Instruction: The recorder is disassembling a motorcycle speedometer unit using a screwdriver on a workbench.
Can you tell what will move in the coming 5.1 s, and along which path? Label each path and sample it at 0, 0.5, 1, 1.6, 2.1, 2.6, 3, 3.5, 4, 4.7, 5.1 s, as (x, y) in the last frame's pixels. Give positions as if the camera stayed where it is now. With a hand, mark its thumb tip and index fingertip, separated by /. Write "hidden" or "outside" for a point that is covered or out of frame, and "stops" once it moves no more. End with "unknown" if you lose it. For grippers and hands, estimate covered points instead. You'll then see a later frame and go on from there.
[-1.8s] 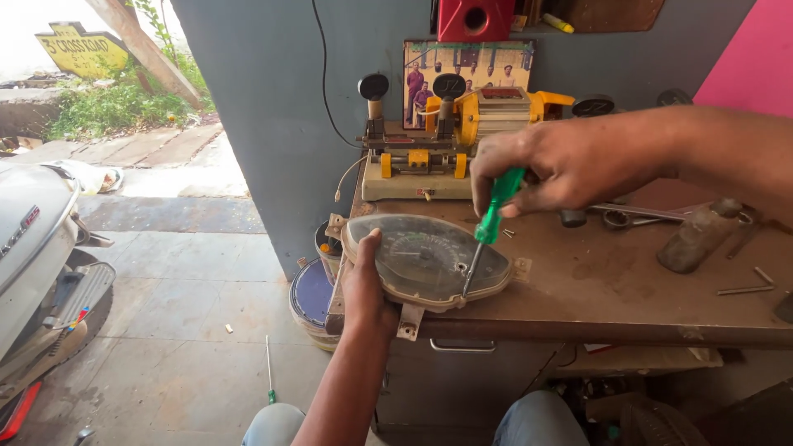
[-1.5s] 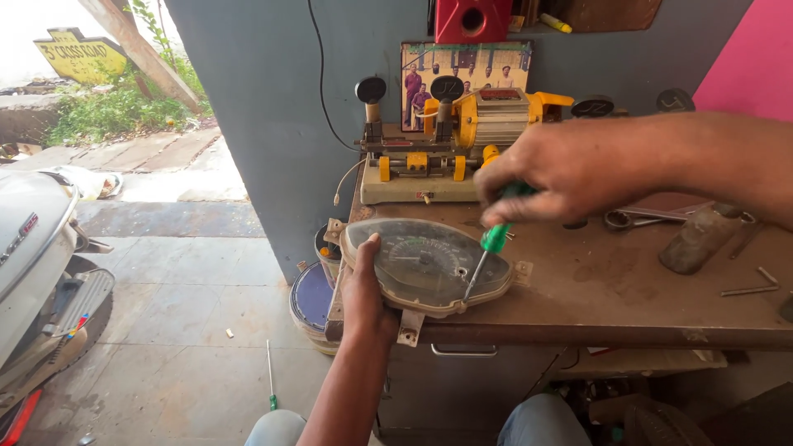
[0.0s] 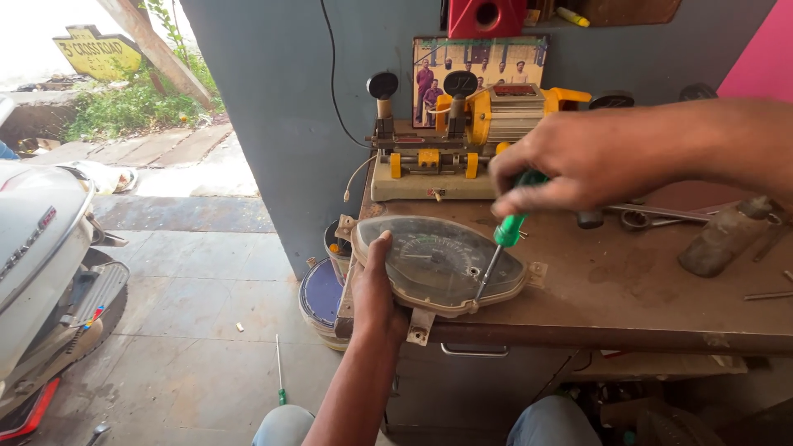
green-handled screwdriver: (507, 233) (506, 232) (514, 230) (506, 235) (512, 231) (518, 226) (515, 228) (518, 229) (560, 238) (615, 220) (605, 262)
small metal screw: (475, 305) (473, 304) (475, 304) (474, 306) (474, 304) (474, 299) (476, 302) (473, 304) (502, 333) (529, 229) (524, 233)
right hand: (505, 218)/(519, 206) (508, 210)/(517, 202) (512, 209)/(534, 194) (523, 239)/(506, 228) (514, 205)/(519, 200) (514, 206)/(537, 195) (534, 236)/(531, 228) (511, 219)/(519, 205) (593, 185)/(580, 195) (662, 202)/(663, 204) (629, 282)/(638, 279)

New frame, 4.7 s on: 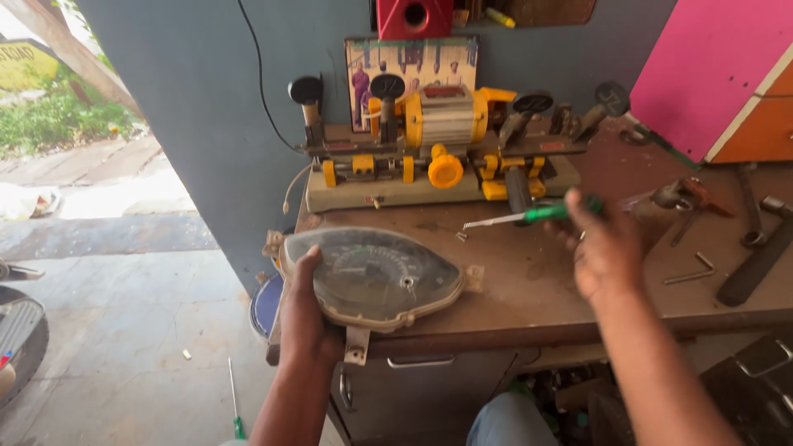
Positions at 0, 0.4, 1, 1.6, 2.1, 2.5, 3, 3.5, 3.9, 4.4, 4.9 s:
green-handled screwdriver: (535, 216) (533, 255) (545, 256) (550, 254) (512, 265) (322, 215) (312, 212) (308, 194) (311, 207) (321, 213) (315, 223)
clear speedometer cover: (373, 274) (374, 269) (376, 267) (374, 267) (376, 261) (363, 264) (358, 265) (372, 263) (371, 264) (372, 267) (383, 266)
right hand: (570, 196)/(575, 197) (554, 272)/(563, 268) (565, 273)/(578, 266) (574, 269)/(589, 269) (562, 191)/(549, 199) (348, 111)/(322, 151) (324, 113)/(308, 152) (271, 130)/(296, 159) (309, 129)/(302, 168) (310, 141)/(295, 149) (281, 201)/(312, 170)

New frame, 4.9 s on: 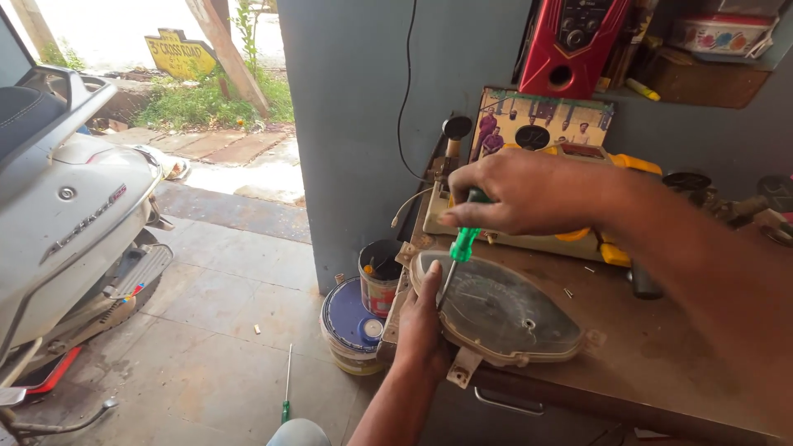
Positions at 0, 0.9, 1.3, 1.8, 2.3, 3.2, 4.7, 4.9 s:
green-handled screwdriver: (461, 248) (451, 244) (457, 245) (466, 241) (462, 242) (464, 242) (482, 238) (483, 234)
left hand: (432, 266)/(446, 266) (431, 266)/(445, 265) (432, 266)/(446, 264) (433, 267)/(447, 265) (434, 268)/(446, 269) (432, 265)/(456, 265) (438, 267)/(462, 266) (445, 263)/(462, 273)
right hand: (444, 220)/(465, 196) (450, 233)/(451, 223) (457, 233)/(451, 221) (435, 232)/(442, 218) (469, 223)/(466, 218) (453, 224)/(461, 206) (467, 227)/(465, 201) (470, 234)/(455, 213)

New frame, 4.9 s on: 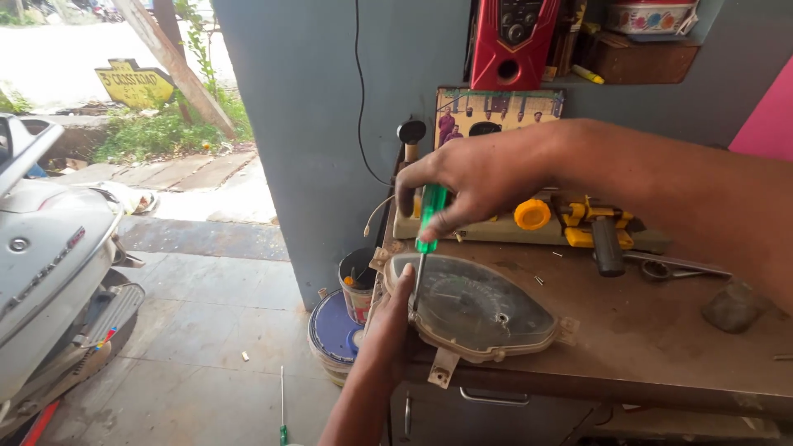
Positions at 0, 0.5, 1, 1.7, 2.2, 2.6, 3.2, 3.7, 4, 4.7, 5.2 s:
green-handled screwdriver: (428, 240) (410, 250) (398, 260) (406, 261) (411, 260) (403, 256) (456, 268) (465, 259) (464, 261) (465, 260) (500, 241)
small metal screw: (413, 315) (398, 327) (394, 331) (400, 328) (400, 329) (398, 328) (406, 327) stops
left hand: (404, 270)/(425, 277) (399, 278)/(379, 311) (392, 284)/(367, 301) (411, 329)/(399, 320) (410, 328)/(399, 322) (406, 329)/(399, 321) (409, 324)/(403, 321) (413, 328)/(401, 319) (412, 328)/(399, 323) (406, 323)/(399, 322) (398, 315)/(397, 316)
right hand: (413, 242)/(399, 222) (414, 243)/(401, 233) (400, 254)/(395, 244) (383, 248)/(392, 222) (383, 254)/(386, 236) (390, 236)/(394, 219) (484, 249)/(476, 258) (500, 245)/(488, 252) (499, 244)/(487, 251) (499, 244)/(489, 251) (541, 236)/(527, 240)

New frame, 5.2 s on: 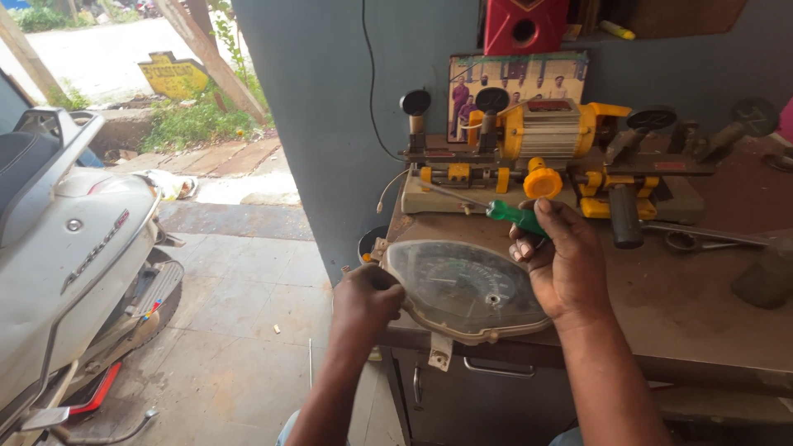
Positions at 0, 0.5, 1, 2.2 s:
green-handled screwdriver: (498, 211) (593, 193) (656, 274) (624, 286)
clear speedometer cover: (468, 286) (468, 286) (468, 286) (450, 280)
small metal screw: (403, 295) (535, 228) (551, 220) (549, 238)
left hand: (398, 287)/(398, 288) (523, 232)/(528, 217) (533, 230)/(545, 218) (375, 277)/(367, 253)
right hand: (542, 205)/(529, 210) (638, 215)/(616, 212) (672, 283)/(684, 284) (441, 333)/(455, 240)

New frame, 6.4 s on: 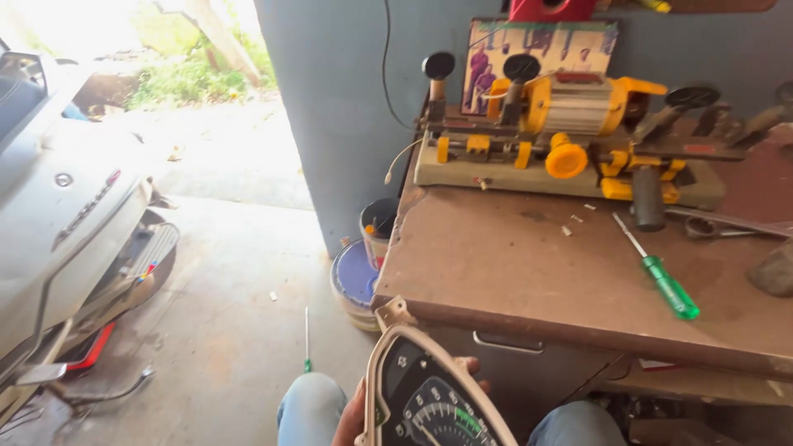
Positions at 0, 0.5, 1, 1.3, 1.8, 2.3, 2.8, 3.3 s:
speedometer unit: hidden (445, 386) (470, 389) (483, 417) (488, 425) (478, 420) (469, 412) (465, 413)
right hand: (695, 303)/(660, 300) (585, 392)/(564, 377) (589, 407)/(573, 410) (597, 394)/(588, 382) (472, 445)/(502, 378) (521, 432)/(518, 404) outside/(534, 420) outside/(524, 428)

